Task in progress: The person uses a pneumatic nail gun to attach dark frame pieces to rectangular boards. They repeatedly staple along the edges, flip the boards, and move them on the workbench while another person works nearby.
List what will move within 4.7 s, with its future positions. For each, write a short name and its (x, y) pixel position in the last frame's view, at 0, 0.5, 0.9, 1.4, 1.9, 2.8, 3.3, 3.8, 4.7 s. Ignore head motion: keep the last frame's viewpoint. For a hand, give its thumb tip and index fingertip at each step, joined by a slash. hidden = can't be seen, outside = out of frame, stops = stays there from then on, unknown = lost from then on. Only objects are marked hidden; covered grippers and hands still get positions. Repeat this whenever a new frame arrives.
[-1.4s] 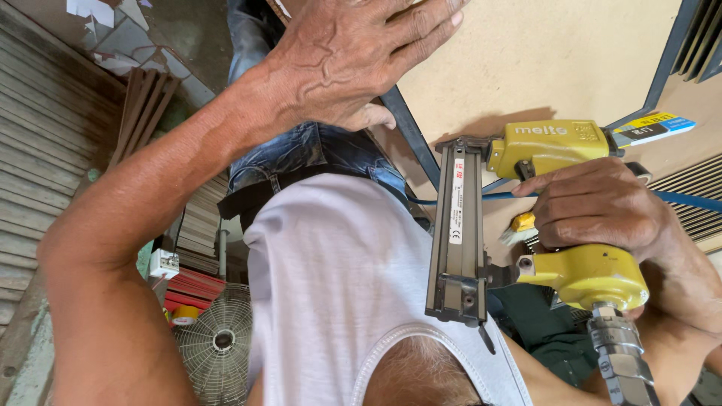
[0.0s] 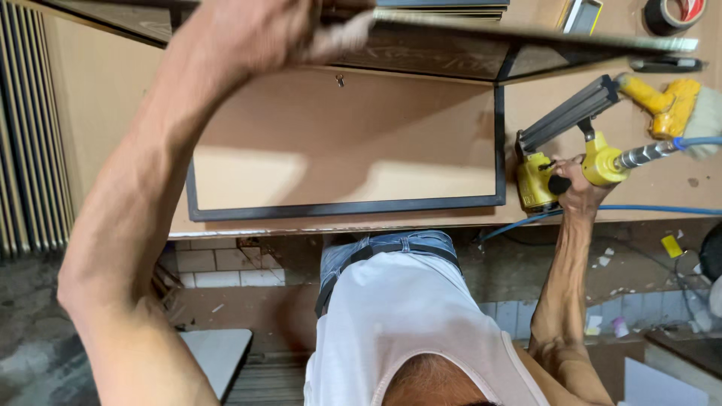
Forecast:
yellow pneumatic nail gun: (567, 152) (558, 168) (561, 170) (558, 185) (558, 181) (566, 176) (566, 172) (588, 200) (457, 164)
dark-framed rectangular board: (372, 39) outside outside outside outside outside outside outside outside
left hand: (340, 32)/(321, 42) outside unknown
right hand: (571, 165)/(584, 158) (553, 169)/(566, 171) (559, 176)/(566, 177) (558, 189)/(563, 191) (560, 186)/(569, 187) (568, 179)/(574, 182) (561, 185)/(576, 179) (596, 202)/(601, 204) (446, 163)/(462, 153)

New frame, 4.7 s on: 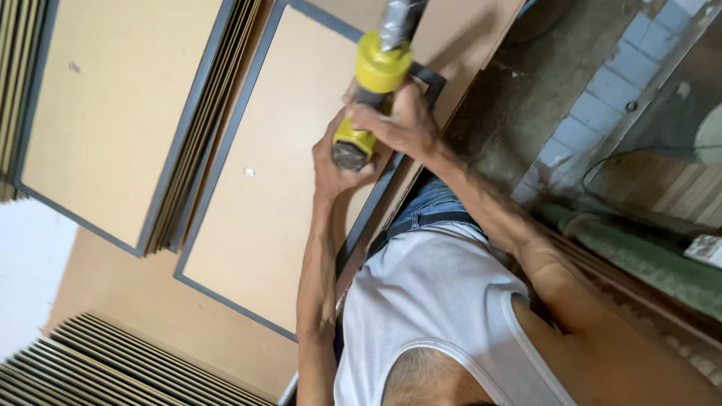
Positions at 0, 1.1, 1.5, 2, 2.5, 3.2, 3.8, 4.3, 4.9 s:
yellow pneumatic nail gun: (370, 96) (342, 92) (277, 52) (282, 52) (326, 73) outside (323, 1) (294, 61) (231, 145)
dark-framed rectangular board: (296, 175) (296, 175) (296, 175) (296, 175) (296, 175) (307, 180) (303, 191) (300, 197) (291, 209)
left hand: (377, 157)/(349, 109) (353, 160)/(320, 144) (312, 121)/(272, 87) (303, 125)/(276, 96) (333, 147)/(298, 120) (252, 146)/(237, 154) (257, 145)/(240, 156) (247, 150)/(229, 159) (229, 188)/(207, 194)
right hand: (355, 115)/(356, 92) (313, 125)/(325, 90) (252, 92)/(280, 71) (255, 83)/(266, 53) (306, 94)/(308, 55) outside (331, 2)/outside (317, 73)/(304, 53) (254, 157)/(233, 139)

